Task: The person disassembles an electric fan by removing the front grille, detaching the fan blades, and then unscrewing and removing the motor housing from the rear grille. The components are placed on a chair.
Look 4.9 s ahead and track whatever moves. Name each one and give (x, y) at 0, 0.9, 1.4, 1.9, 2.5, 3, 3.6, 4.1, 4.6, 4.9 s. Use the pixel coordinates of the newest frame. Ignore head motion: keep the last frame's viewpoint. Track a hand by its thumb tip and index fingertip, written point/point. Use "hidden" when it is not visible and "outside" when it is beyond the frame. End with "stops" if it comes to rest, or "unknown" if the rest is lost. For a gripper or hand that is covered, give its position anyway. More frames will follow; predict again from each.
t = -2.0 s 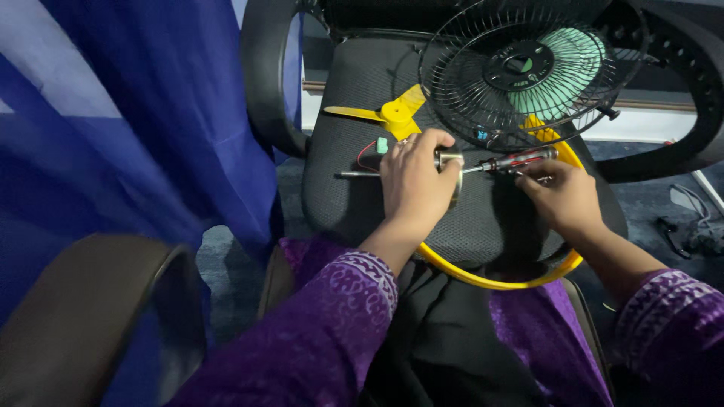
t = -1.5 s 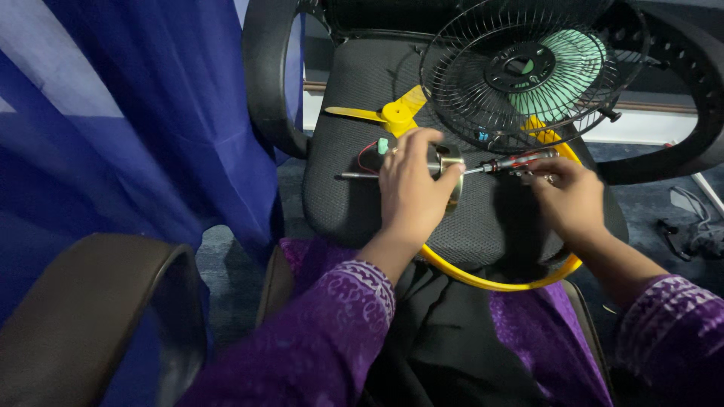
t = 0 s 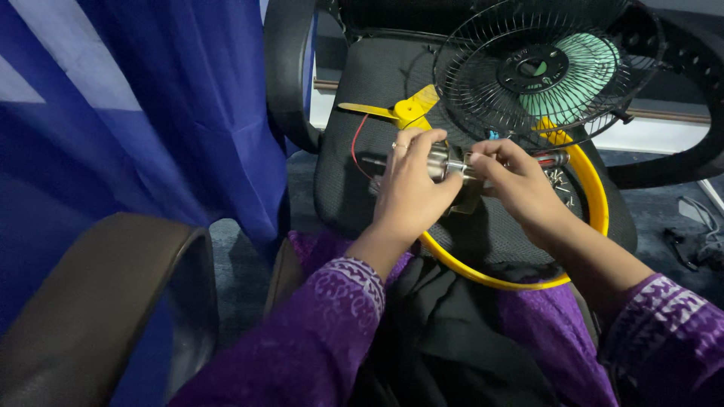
left hand: (460, 175)/(442, 133) (454, 178)/(440, 168) (455, 181)/(442, 170) (456, 183)/(442, 172) (456, 186)/(442, 172) (456, 185)/(442, 174) (454, 184)/(441, 173) (480, 206)/(448, 163) stops
right hand: (479, 160)/(472, 153) (469, 174)/(469, 157) (476, 173)/(474, 163) (477, 173)/(476, 163) (480, 173)/(476, 163) (480, 173)/(479, 163) (476, 171)/(476, 164) (481, 164)/(476, 162) (480, 171)/(477, 163) (481, 172)/(479, 164)

